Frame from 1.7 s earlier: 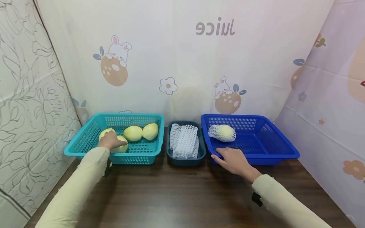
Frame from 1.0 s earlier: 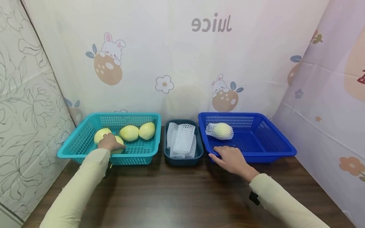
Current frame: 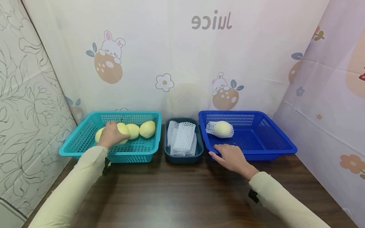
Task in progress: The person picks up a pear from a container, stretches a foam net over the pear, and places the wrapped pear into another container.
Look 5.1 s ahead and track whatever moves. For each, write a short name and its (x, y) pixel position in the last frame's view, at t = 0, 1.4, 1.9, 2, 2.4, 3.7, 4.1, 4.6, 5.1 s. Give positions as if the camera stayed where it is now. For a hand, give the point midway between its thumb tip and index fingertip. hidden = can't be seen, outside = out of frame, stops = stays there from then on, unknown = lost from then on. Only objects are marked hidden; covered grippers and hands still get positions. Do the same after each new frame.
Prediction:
yellow pear: (120, 134) (156, 132) (171, 142) (173, 147) (177, 149) (183, 165) (183, 169) (184, 172) (184, 172)
left hand: (127, 130) (164, 132) (179, 142) (182, 147) (185, 151) (189, 167) (189, 171) (190, 175) (191, 175)
right hand: (217, 152) (205, 140) (183, 137) (180, 141) (180, 149) (187, 166) (187, 171) (187, 174) (188, 174)

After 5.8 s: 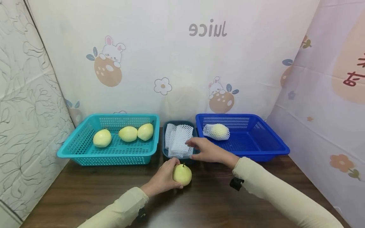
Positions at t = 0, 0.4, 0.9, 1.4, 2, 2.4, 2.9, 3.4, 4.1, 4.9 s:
white foam net sleeve: (182, 139) (182, 139) (182, 139) (181, 139) (181, 139) (182, 136) (185, 130) (198, 129) hidden (197, 148)
left hand: (188, 177) (188, 177) (188, 177) (188, 177) (188, 177) (188, 176) (188, 175) (188, 176) (187, 175) (174, 159)
right hand: (193, 151) (192, 126) (192, 122) (191, 128) (190, 129) (191, 126) (192, 121) (195, 120) (195, 129) (196, 134)

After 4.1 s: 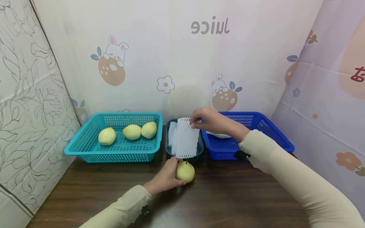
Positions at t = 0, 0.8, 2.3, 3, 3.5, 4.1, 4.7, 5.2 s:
white foam net sleeve: (186, 138) (185, 143) (178, 141) (179, 138) (171, 142) (180, 147) (185, 158) (185, 164)
left hand: (190, 173) (177, 157) (184, 145) (185, 139) (185, 141) (182, 142) (186, 153) (183, 159)
right hand: (196, 127) (197, 132) (201, 123) (190, 144) (189, 141) (191, 144) (198, 150) (197, 160)

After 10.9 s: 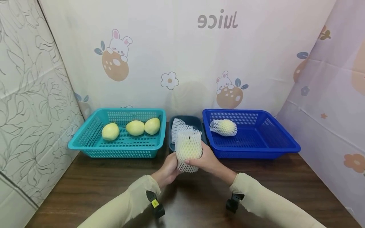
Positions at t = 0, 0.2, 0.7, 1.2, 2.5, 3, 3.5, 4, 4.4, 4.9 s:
yellow pear: (189, 149) (192, 145) (214, 125) (225, 120) (224, 139) (224, 139) (227, 140) stops
white foam net sleeve: (189, 151) (191, 146) (213, 125) (223, 119) (222, 138) (222, 139) (226, 138) stops
left hand: (190, 151) (190, 151) (170, 140) (160, 140) (164, 148) stops
right hand: (192, 150) (195, 146) (218, 123) (230, 122) (231, 138) (230, 139) (227, 132) (222, 142) (220, 148) (220, 147)

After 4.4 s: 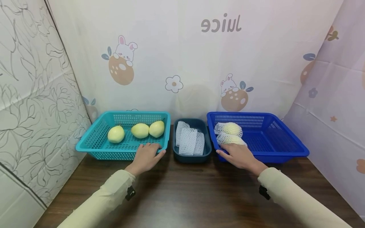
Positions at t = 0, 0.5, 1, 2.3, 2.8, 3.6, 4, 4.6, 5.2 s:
yellow pear: (116, 134) (116, 134) (116, 134) hidden hidden (116, 120) (123, 116) (137, 126) (155, 143)
left hand: (168, 151) (166, 149) (142, 120) unknown

